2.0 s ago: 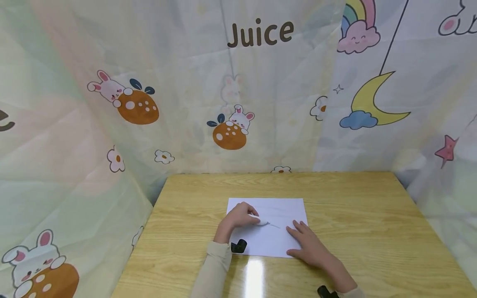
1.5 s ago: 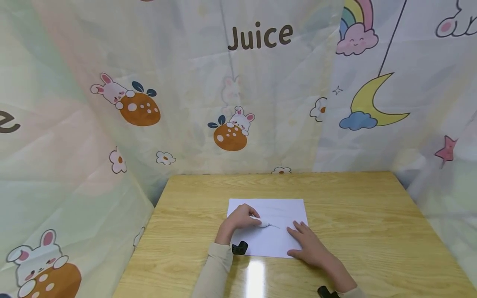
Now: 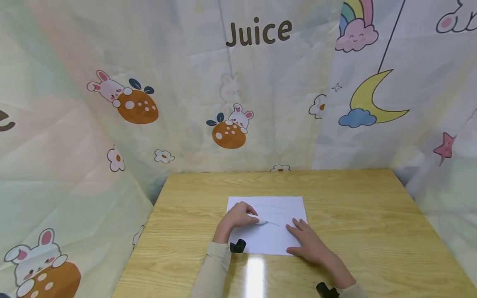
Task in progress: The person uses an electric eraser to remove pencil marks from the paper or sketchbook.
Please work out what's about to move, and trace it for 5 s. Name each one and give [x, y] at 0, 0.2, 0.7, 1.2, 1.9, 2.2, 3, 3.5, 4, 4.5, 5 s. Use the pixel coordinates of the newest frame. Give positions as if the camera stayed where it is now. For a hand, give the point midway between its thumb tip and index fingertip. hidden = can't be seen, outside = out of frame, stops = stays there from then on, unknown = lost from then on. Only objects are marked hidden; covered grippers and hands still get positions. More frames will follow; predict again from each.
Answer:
white electric eraser: [257, 219] [263, 220] [262, 219] [261, 218] [262, 218] [261, 217] [263, 219] [264, 219] [264, 219] stops
left hand: [261, 221] [264, 222] [264, 221] [263, 221] [264, 219] [264, 220] [266, 219] [266, 222] [268, 222] stops

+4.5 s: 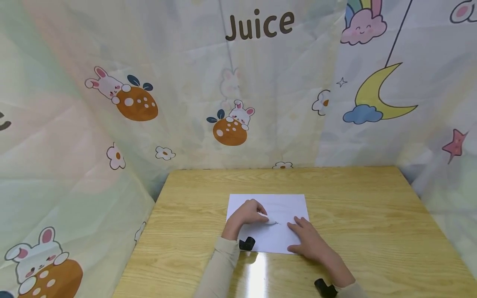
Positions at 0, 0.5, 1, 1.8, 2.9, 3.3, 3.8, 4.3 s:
white electric eraser: [267, 219] [269, 219] [271, 219] [271, 218] [270, 220] [269, 220] [261, 216] [248, 212]
left hand: [269, 220] [272, 221] [273, 221] [272, 218] [273, 223] [271, 224] [265, 220] [252, 214]

